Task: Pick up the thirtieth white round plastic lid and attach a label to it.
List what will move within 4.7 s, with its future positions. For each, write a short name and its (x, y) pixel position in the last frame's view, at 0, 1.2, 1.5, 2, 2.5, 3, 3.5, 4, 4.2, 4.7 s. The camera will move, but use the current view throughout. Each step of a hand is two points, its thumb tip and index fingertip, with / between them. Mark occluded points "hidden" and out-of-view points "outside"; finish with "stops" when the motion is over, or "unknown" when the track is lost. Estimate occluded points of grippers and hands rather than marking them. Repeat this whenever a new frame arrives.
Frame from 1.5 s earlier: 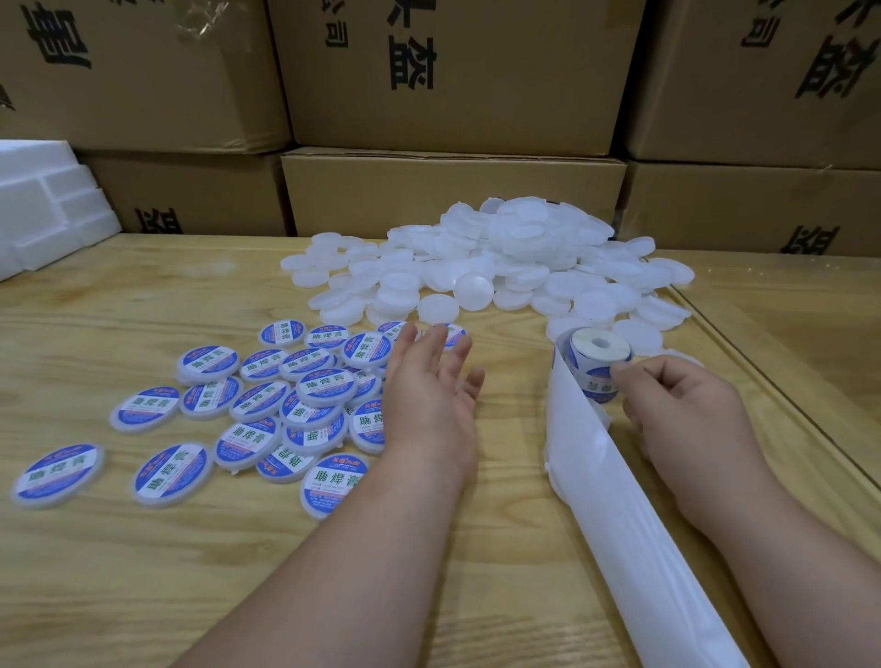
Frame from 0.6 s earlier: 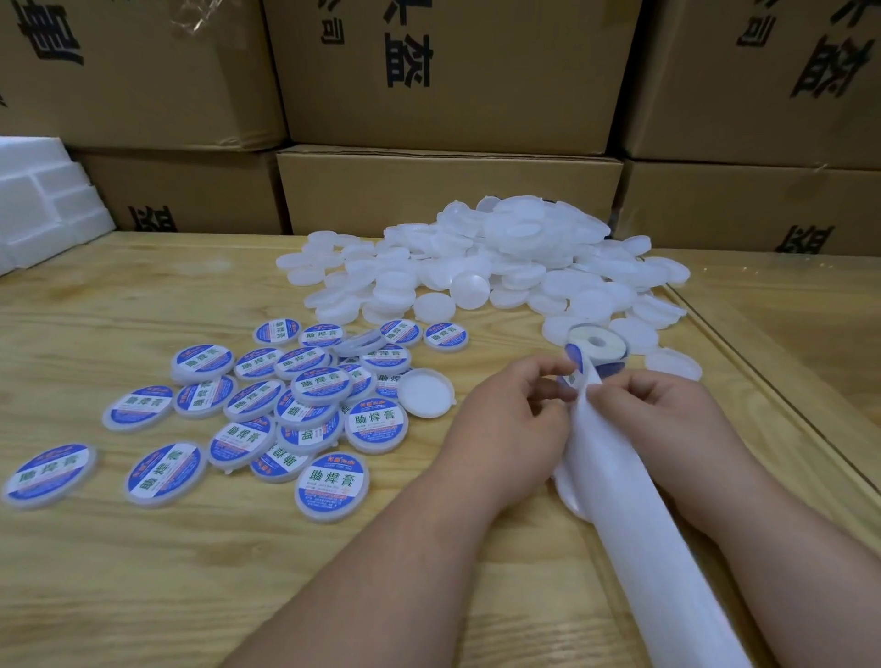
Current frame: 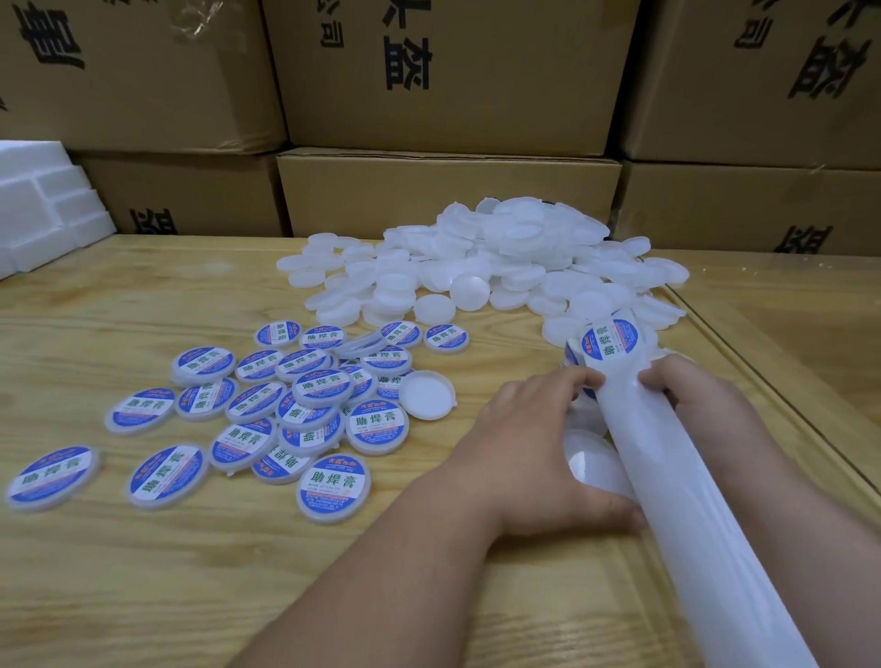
white round plastic lid: (595, 464) (516, 360) (500, 367) (522, 378) (521, 377) (502, 371) (464, 359) (490, 365) (497, 369) (512, 385)
round blue and white label: (610, 339) (597, 347) (590, 349) (575, 355) (560, 360) (546, 366) (517, 338) (553, 356) (563, 363) (563, 351)
left hand: (651, 523)/(615, 379) (525, 355)/(520, 361) (519, 366)/(520, 331) (575, 374)/(569, 352) (575, 367)/(562, 347) (533, 358)/(544, 349) (490, 344)/(504, 328) (525, 350)/(552, 346) (541, 352)/(563, 354) (507, 340)/(550, 345)
right hand: (636, 377)/(632, 394) (602, 403)/(582, 388) (603, 408)/(576, 384) (582, 404)/(558, 385) (594, 412)/(555, 378) (608, 416)/(564, 362) (596, 388)/(586, 370) (592, 360)/(602, 358) (584, 361)/(594, 351) (583, 371)/(590, 380)

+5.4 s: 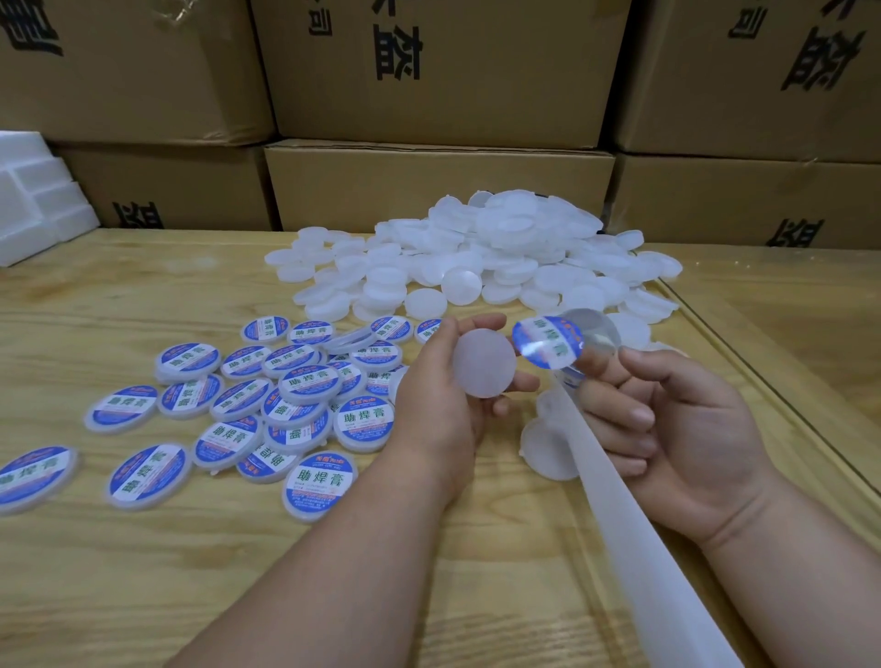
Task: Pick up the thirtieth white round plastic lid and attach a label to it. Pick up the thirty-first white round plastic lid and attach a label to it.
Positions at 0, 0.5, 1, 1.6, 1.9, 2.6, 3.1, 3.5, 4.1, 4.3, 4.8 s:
label roll with trailing backing strip: (589, 342) (589, 342) (589, 342) (589, 342) (589, 342) (589, 342) (589, 355) (584, 360) (586, 352) stops
white round plastic lid: (483, 362) (489, 367) (493, 367) (489, 365) (471, 358) (432, 329) (394, 331) (384, 322) (426, 356) stops
round blue and white label: (546, 342) (498, 361) (497, 366) (490, 365) (471, 358) (432, 329) (394, 330) (384, 320) (426, 354) stops
left hand: (452, 317)/(504, 324) (472, 331)/(512, 327) (489, 341)/(512, 327) (486, 367)/(509, 330) (484, 368)/(494, 321) (437, 309)/(450, 323) (420, 324)/(372, 322) (399, 315)/(425, 312) (550, 417)/(587, 371) (579, 430)/(589, 378) (586, 364)/(588, 372)
right hand: (621, 359)/(577, 360) (601, 378)/(520, 383) (600, 373)/(515, 388) (604, 374)/(512, 389) (608, 371)/(513, 381) (736, 330)/(700, 334) (660, 339)/(662, 355) (625, 349)/(622, 341) (646, 369)/(628, 342) (638, 365)/(633, 345) (692, 324)/(614, 355)

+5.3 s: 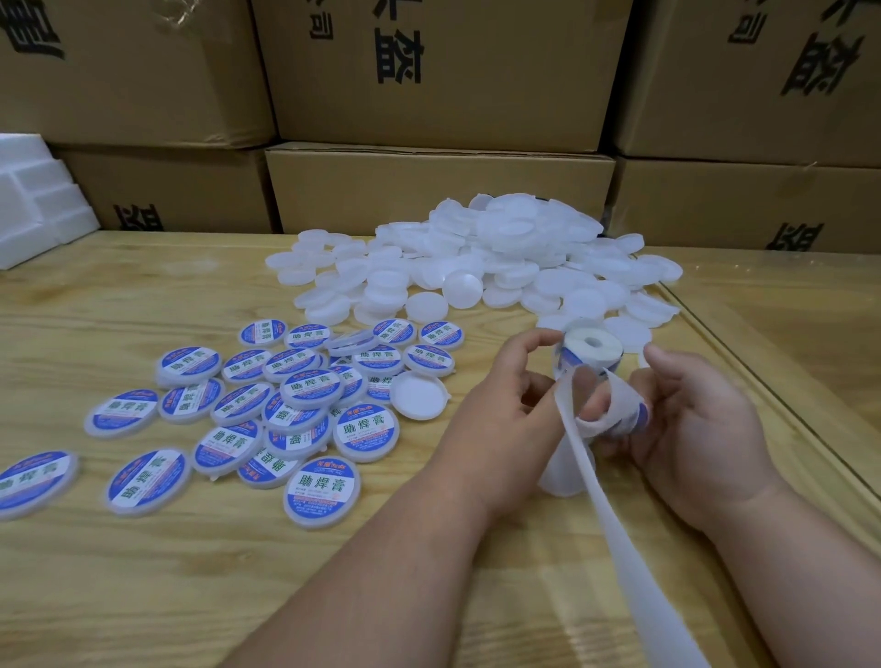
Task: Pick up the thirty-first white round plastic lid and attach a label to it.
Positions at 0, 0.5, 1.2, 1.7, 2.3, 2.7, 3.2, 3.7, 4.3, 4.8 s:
white round plastic lid: (563, 470) (563, 470) (563, 470) (563, 470) (560, 461) (559, 456) (522, 417) (565, 436) (556, 433) (533, 418)
round blue and white label: hidden hidden hidden hidden hidden hidden (610, 475) (618, 459) (618, 468) (611, 459)
round blue and white label: hidden hidden hidden hidden hidden hidden (582, 407) (612, 400) (596, 409) (594, 406)
left hand: (602, 388)/(585, 335) (547, 410)/(580, 414) (548, 412)/(580, 414) (559, 410)/(586, 408) (593, 429)/(562, 404) (607, 473)/(560, 409) (537, 416)/(521, 424) (635, 474)/(625, 421) (618, 447)/(600, 440) (594, 441)/(596, 428)
right hand: (641, 348)/(622, 413) (661, 365)/(645, 411) unknown

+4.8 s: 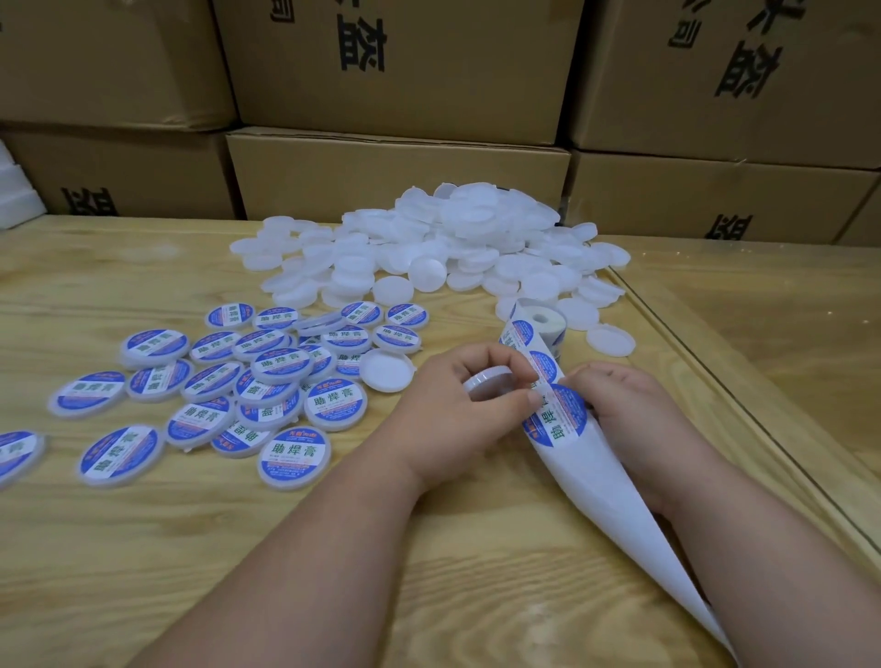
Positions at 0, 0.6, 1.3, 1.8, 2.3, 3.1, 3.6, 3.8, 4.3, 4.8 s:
white round plastic lid: (487, 381) (459, 356) (463, 368) (474, 359) (485, 369) (489, 369) (489, 368) (486, 365) (456, 344) (388, 322)
round blue and white label: (555, 416) (525, 364) (557, 340) (542, 346) (502, 371) (492, 369) (490, 367) (486, 365) (457, 343) (388, 320)
round blue and white label: (538, 368) (514, 403) (516, 400) stops
left hand: (540, 400)/(539, 386) (510, 354)/(506, 342) (478, 342)/(477, 320) (459, 328)/(476, 312) (470, 363)/(512, 332) (473, 353)/(508, 326) (473, 360)/(509, 330) (465, 377)/(504, 330) (444, 297)/(471, 319) (423, 307)/(409, 306)
right hand: (553, 392)/(548, 408) (555, 362)/(546, 368) (576, 347)/(584, 354) (563, 354)/(574, 365) (530, 372)/(516, 377) (529, 372)/(508, 376) (529, 370)/(508, 374) (529, 372)/(508, 373) (546, 364)/(533, 356) (546, 365)/(541, 364)

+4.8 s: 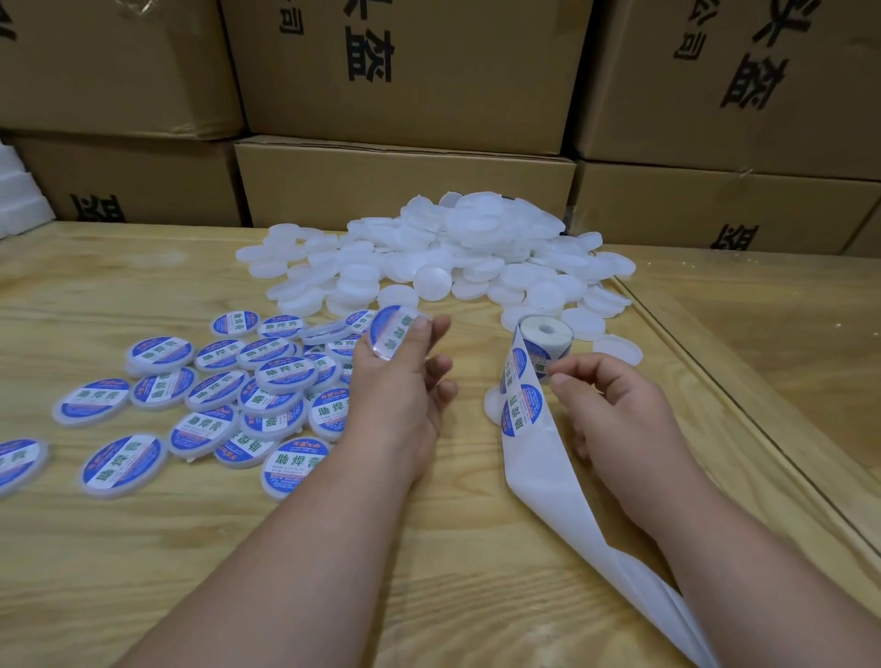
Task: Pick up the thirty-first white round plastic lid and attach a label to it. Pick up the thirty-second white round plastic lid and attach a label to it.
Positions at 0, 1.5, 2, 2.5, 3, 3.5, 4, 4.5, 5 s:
white round plastic lid: (394, 332) (321, 319) stops
white round plastic lid: (497, 405) (525, 416) (448, 361) (501, 387) (501, 387) (428, 347) (474, 365) (474, 364) (491, 383)
round blue and white label: (394, 331) (321, 318) stops
round blue and white label: (522, 409) (581, 365) (530, 391) (544, 386) (538, 387) (483, 348) (530, 384) (531, 388) (539, 368)
left hand: (429, 318)/(414, 316) (553, 424)/(535, 362) (431, 316)/(477, 330) (564, 403)/(541, 375) (534, 389)/(538, 371) (462, 356)/(474, 331) (503, 380)/(520, 361) (505, 378)/(522, 360) (493, 344)/(520, 352)
right hand: (553, 377)/(548, 376) (598, 370)/(589, 390) (542, 386)/(553, 408) (541, 379)/(540, 409) (553, 412)/(537, 401) (559, 407)/(539, 378) (556, 386)/(556, 376) (541, 388)/(552, 380) (555, 387)/(562, 390)

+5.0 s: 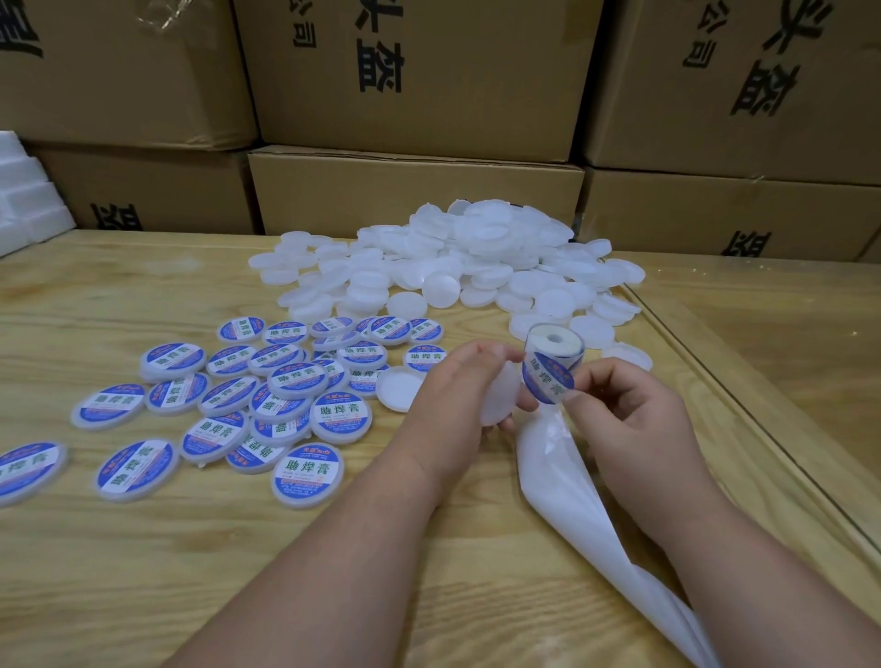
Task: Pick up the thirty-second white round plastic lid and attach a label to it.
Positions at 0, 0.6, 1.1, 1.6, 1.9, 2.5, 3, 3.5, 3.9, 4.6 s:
white round plastic lid: (500, 391) (494, 384) (503, 387) (505, 387) (505, 388) (503, 386) (496, 378) (471, 367) (449, 343) (312, 366)
round blue and white label: (548, 377) (521, 398) (507, 390) (509, 389) (508, 390) (508, 389) (497, 379) (471, 367) (449, 343) (312, 364)
left hand: (502, 353)/(528, 361) (478, 347)/(525, 354) (489, 377)/(529, 357) (492, 379)/(529, 357) (493, 376)/(529, 353) (517, 355)/(532, 354) (500, 351)/(518, 345) (500, 335)/(504, 337) (445, 323)/(467, 348) (384, 320)/(383, 313)
right hand: (564, 396)/(571, 399) (560, 413)/(547, 412) (552, 432)/(519, 409) (556, 410)/(520, 398) (558, 408)/(518, 399) (557, 406)/(509, 402) (559, 406)/(517, 393) (586, 388)/(544, 365) (597, 382)/(573, 370) (607, 390)/(590, 381)

